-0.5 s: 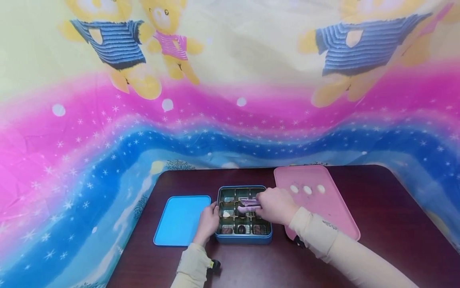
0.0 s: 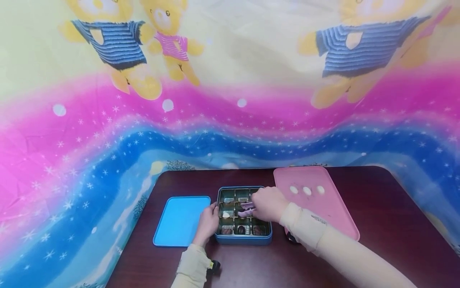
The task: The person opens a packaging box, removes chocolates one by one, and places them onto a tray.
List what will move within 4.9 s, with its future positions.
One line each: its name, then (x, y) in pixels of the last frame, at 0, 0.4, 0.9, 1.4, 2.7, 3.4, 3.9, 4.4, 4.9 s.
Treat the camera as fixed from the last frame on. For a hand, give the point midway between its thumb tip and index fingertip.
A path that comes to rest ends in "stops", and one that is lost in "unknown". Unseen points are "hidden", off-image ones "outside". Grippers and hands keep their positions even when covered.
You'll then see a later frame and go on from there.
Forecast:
pink plastic tongs: (247, 210) (243, 212) (243, 213) (243, 210) (294, 187) (305, 196) (306, 200) (307, 200) (283, 199)
dark square chocolate: (241, 214) (241, 214) (241, 215) (241, 213) (285, 187) (296, 198) (298, 202) stops
right hand: (258, 212) (251, 211) (249, 214) (249, 213) (305, 191) (316, 200) (315, 203) (317, 203) (294, 203)

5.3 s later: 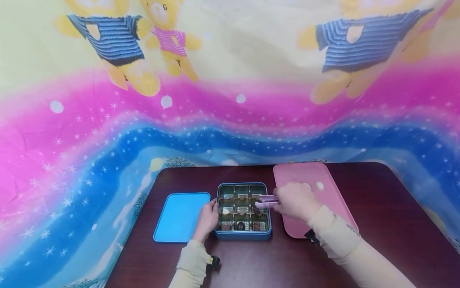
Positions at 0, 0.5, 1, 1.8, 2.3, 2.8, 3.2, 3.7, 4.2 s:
pink plastic tongs: (268, 202) (262, 206) (256, 210) (254, 209) (257, 208) (258, 207) (265, 202) (284, 192) (311, 189)
dark rectangular chocolate: (257, 210) (257, 210) (257, 210) (257, 210) (257, 211) (257, 208) (260, 203) (278, 193) (302, 188)
right hand: (281, 205) (272, 209) (262, 212) (260, 210) (262, 210) (266, 205) (274, 200) (297, 194) (322, 192)

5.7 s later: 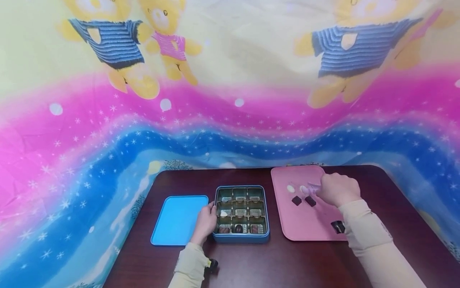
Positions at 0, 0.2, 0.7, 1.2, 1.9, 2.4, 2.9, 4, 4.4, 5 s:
pink plastic tongs: (311, 189) (302, 184) (264, 190) (233, 205) (227, 209) (223, 212) (223, 212) (253, 192) (281, 186) (320, 187)
white triangular chocolate: (224, 214) (224, 214) (224, 214) (224, 214) (224, 214) (224, 214) (223, 213) (245, 193) (269, 187) (308, 187)
right hand: (322, 193) (313, 190) (277, 195) (244, 207) (230, 211) (228, 212) (228, 212) (263, 196) (291, 191) (328, 192)

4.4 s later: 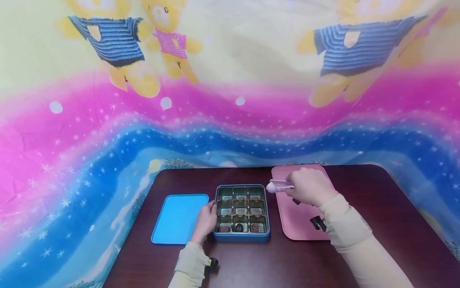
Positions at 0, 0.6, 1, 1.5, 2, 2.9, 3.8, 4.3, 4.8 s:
pink plastic tongs: (282, 186) (321, 187) (332, 198) (333, 202) (334, 202) (298, 186) (266, 219) (262, 222) (259, 223)
white triangular chocolate: (270, 186) (309, 186) (320, 195) (323, 200) (324, 200) hidden (323, 199) stops
right hand: (292, 191) (329, 191) (341, 200) (338, 206) (343, 203) (308, 191) (279, 219) (275, 220) (268, 217)

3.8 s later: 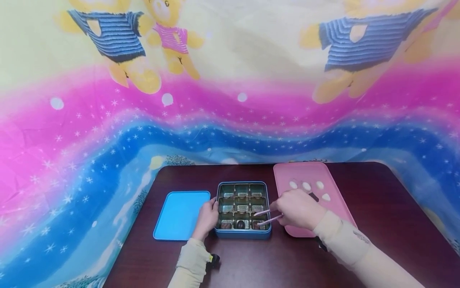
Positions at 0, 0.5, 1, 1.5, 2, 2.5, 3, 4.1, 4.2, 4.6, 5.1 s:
pink plastic tongs: (268, 217) (263, 219) (261, 221) (259, 222) (260, 220) (261, 221) (259, 222) (290, 192) (295, 190) (308, 193) (311, 201)
brown rectangular milk chocolate: (257, 225) (257, 225) (257, 225) (257, 225) (257, 224) (257, 224) (257, 224) (279, 193) (283, 191) (296, 194) (300, 203)
right hand: (281, 216) (277, 218) (270, 214) (268, 213) (271, 214) (274, 216) (270, 217) (302, 194) (307, 193) (319, 197) (321, 204)

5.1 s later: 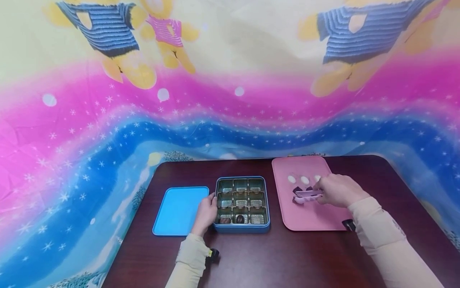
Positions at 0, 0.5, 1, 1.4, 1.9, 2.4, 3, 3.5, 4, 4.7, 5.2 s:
pink plastic tongs: (310, 195) (312, 200) (313, 184) (285, 188) (256, 205) (248, 212) (243, 215) (241, 217) (240, 217) (244, 214) (240, 216)
right hand: (319, 199) (321, 202) (322, 189) (294, 191) (268, 205) (259, 212) (254, 212) (249, 211) (246, 210) (256, 208) (249, 211)

